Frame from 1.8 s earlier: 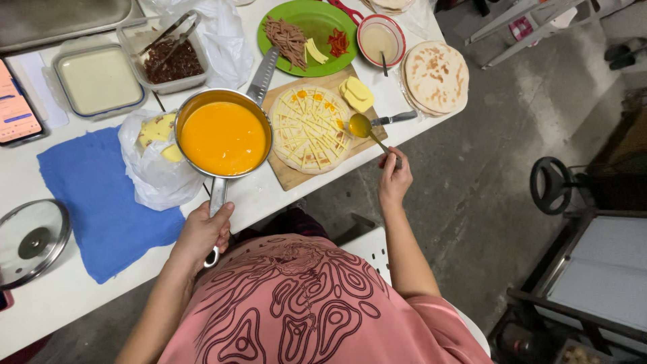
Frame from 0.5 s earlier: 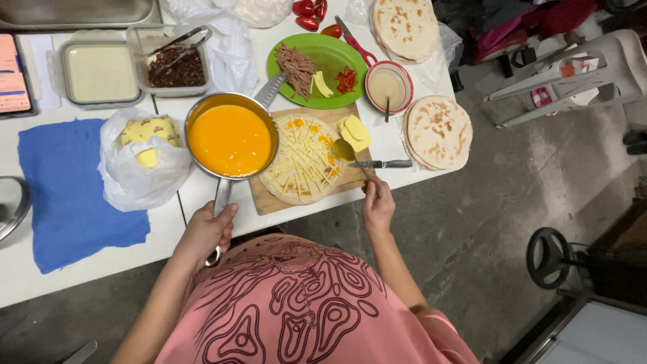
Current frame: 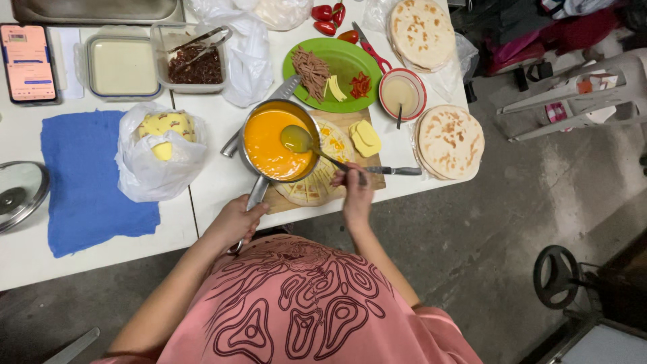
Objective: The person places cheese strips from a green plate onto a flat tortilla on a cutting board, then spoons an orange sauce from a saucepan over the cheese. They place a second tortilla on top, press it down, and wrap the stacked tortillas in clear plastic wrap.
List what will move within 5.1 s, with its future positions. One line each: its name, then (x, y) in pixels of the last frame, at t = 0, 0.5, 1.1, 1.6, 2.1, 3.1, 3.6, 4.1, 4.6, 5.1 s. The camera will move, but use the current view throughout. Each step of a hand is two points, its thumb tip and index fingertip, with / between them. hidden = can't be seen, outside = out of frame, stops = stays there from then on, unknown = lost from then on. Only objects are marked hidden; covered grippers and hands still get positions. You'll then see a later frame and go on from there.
steel saucepan of orange sauce: (280, 142) (266, 143) (225, 144) (228, 141) (242, 139) (272, 147) (294, 152) (269, 149) (269, 148) (275, 145)
metal serving spoon: (320, 154) (339, 149) (334, 132) (328, 150) (331, 182) (367, 187) (328, 174) (346, 194) (357, 205) (377, 184)
left hand: (268, 205)/(261, 214) (258, 205)/(251, 214) (229, 211)/(224, 221) (228, 208)/(224, 217) (233, 206)/(227, 215) (255, 208)/(245, 216) (272, 212)/(263, 218) (254, 210)/(244, 217) (254, 208)/(245, 213) (258, 206)/(248, 214)
right hand: (353, 172)/(347, 166) (376, 171)/(368, 165) (359, 148)/(355, 142) (353, 168)/(349, 162) (352, 203)/(351, 196) (391, 210)/(387, 203) (353, 192)/(350, 184) (373, 216)/(370, 208) (376, 228)/(375, 220) (391, 214)/(391, 206)

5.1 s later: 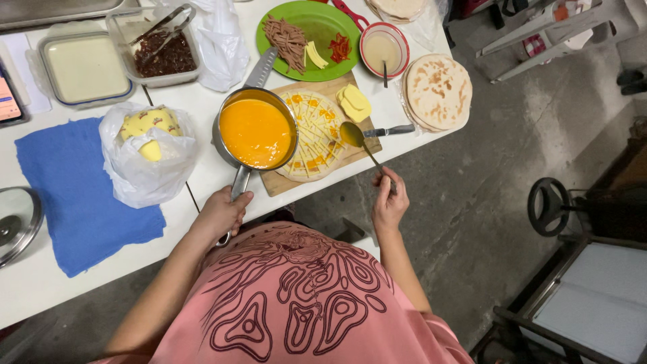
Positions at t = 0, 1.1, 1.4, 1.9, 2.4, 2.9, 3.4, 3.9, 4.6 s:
steel saucepan of orange sauce: (256, 128) (274, 128) (272, 129) (243, 132) (233, 131) (225, 130) (225, 129) (232, 128) (255, 127)
metal serving spoon: (367, 151) (315, 136) (326, 134) (351, 127) (338, 105) (311, 102) (325, 105) (326, 115) (310, 129)
left hand: (252, 193)/(243, 203) (269, 191)/(261, 200) (267, 193)/(261, 202) (246, 196)/(239, 207) (241, 197)/(235, 209) (235, 196)/(229, 210) (235, 195)/(228, 209) (240, 193)/(233, 205) (255, 191)/(248, 202)
right hand: (385, 178)/(384, 170) (340, 151)/(336, 144) (359, 148)/(351, 142) (375, 143)/(372, 138) (360, 121)/(358, 114) (333, 120)/(331, 112) (345, 127)/(343, 119) (352, 135)/(348, 127) (346, 142)/(337, 137)

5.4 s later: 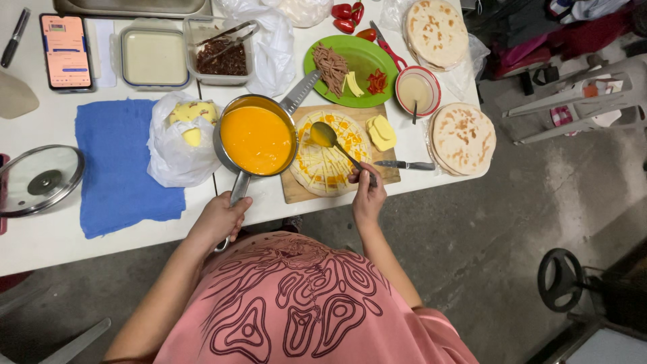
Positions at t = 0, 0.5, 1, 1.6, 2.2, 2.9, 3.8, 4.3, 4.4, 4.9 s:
steel saucepan of orange sauce: (256, 135) (264, 136) (263, 135) (295, 142) (272, 139) (270, 136) (275, 136) (296, 142) (301, 143) (281, 140)
metal serving spoon: (342, 150) (357, 159) (348, 174) (327, 158) (349, 171) (369, 174) (372, 168) (341, 156) (334, 163) (365, 148)
left hand: (250, 199)/(240, 211) (255, 197)/(244, 209) (256, 197)/(246, 209) (281, 202)/(273, 209) (263, 198)/(254, 208) (260, 198)/(253, 205) (265, 195)/(255, 205) (282, 201)/(273, 209) (285, 201)/(276, 208) (271, 198)/(262, 207)
right hand: (364, 172)/(362, 164) (377, 191)/(376, 182) (365, 198)/(363, 190) (350, 176)/(347, 168) (380, 192)/(375, 185) (386, 199)/(386, 191) (387, 195)/(386, 188) (360, 180)/(359, 172) (354, 182)/(352, 174) (390, 171)/(386, 164)

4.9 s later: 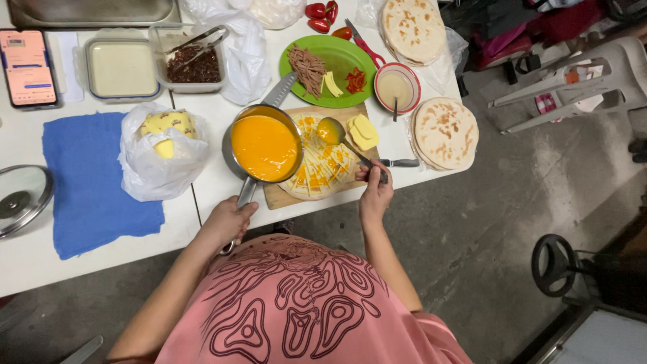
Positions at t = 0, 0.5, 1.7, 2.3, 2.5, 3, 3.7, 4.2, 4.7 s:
steel saucepan of orange sauce: (264, 144) (242, 138) (254, 137) (279, 141) (279, 142) (246, 136) (244, 135) (251, 135) (253, 135)
metal serving spoon: (350, 148) (338, 136) (356, 149) (317, 153) (321, 155) (343, 151) (342, 168) (358, 157) (338, 164)
left hand: (257, 203)/(249, 213) (241, 202)/(233, 214) (250, 200)/(241, 212) (267, 202)/(260, 211) (267, 203)/(260, 211) (244, 199)/(236, 207) (242, 197)/(235, 207) (246, 196)/(239, 206) (248, 196)/(242, 206)
right hand: (376, 169)/(372, 162) (358, 155)/(356, 148) (376, 175)/(375, 167) (341, 170)/(337, 163) (349, 172)/(344, 165) (371, 171)/(367, 164) (366, 188)/(364, 181) (376, 184)/(375, 175) (357, 187)/(356, 178)

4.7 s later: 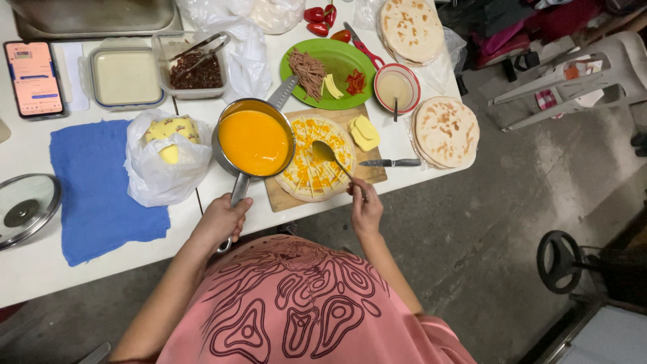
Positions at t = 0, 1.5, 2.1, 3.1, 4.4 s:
metal serving spoon: (339, 165) (331, 167) (362, 167) (348, 154) (329, 166)
left hand: (250, 200)/(244, 209) (245, 199)/(238, 207) (248, 198)/(240, 204) (257, 197)/(251, 204) (235, 200)/(226, 208)
right hand: (358, 187)/(356, 179) (357, 189)/(354, 181) (379, 195)/(378, 187) (364, 176)/(363, 169) (351, 187)/(348, 181)

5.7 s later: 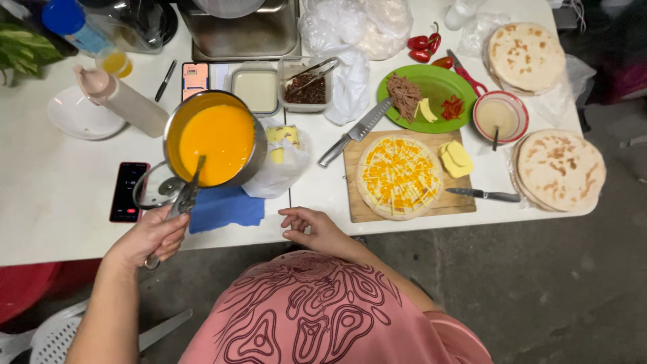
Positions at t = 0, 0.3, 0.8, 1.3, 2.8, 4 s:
steel saucepan of orange sauce: (213, 140) (210, 147) (228, 141) (237, 147) (222, 153) (222, 153)
metal serving spoon: (195, 180) (204, 184) (249, 161) (261, 158) hidden hidden
glass pot lid: (158, 187) (158, 187) (158, 187) (158, 187) (259, 161) (222, 155)
left hand: (187, 216)/(173, 228) (201, 220)/(193, 225) (244, 197)/(240, 204) (256, 197)/(253, 205) (234, 217)/(231, 210) (286, 221)/(296, 212)
right hand: (287, 236)/(279, 213) (297, 233)/(294, 216) (319, 238)/(315, 225) (323, 240)/(320, 227) (263, 151)/(262, 147) (354, 172)/(360, 173)

